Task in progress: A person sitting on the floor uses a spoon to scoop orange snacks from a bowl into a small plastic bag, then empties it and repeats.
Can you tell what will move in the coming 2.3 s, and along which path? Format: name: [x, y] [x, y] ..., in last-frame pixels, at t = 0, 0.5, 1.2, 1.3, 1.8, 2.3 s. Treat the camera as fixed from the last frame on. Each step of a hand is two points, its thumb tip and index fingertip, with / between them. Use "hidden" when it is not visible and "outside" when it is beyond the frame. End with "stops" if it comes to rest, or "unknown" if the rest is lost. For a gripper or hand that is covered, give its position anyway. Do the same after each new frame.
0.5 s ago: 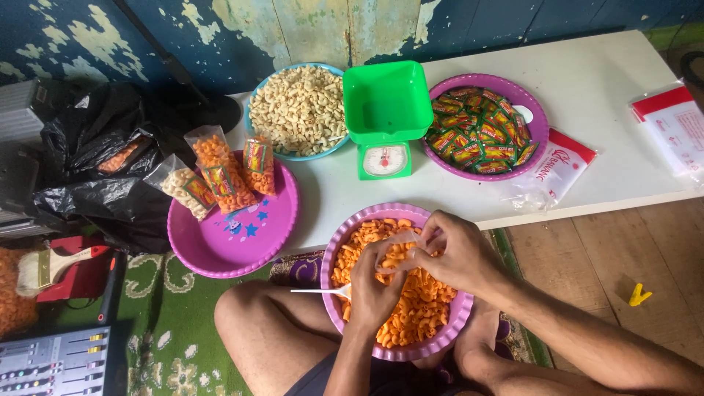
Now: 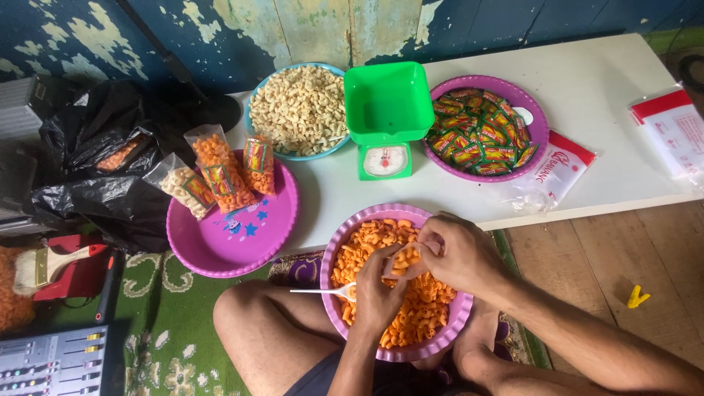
small clear plastic bag: [403, 260] [398, 265] [395, 249] [388, 236] [408, 228] [421, 240]
white plastic spoon: [329, 291] [329, 291] [329, 291] [329, 291] [329, 291] [345, 292]
left hand: [402, 280]/[398, 248] [419, 280]/[403, 251] [415, 262]/[392, 239] [407, 250]/[388, 221] [403, 264]/[361, 222] [325, 297]/[316, 283]
right hand: [428, 251]/[430, 252] [425, 270]/[419, 270] [457, 191]/[444, 200] [458, 200]/[433, 214] [419, 209]/[404, 207] [444, 216]/[423, 215]

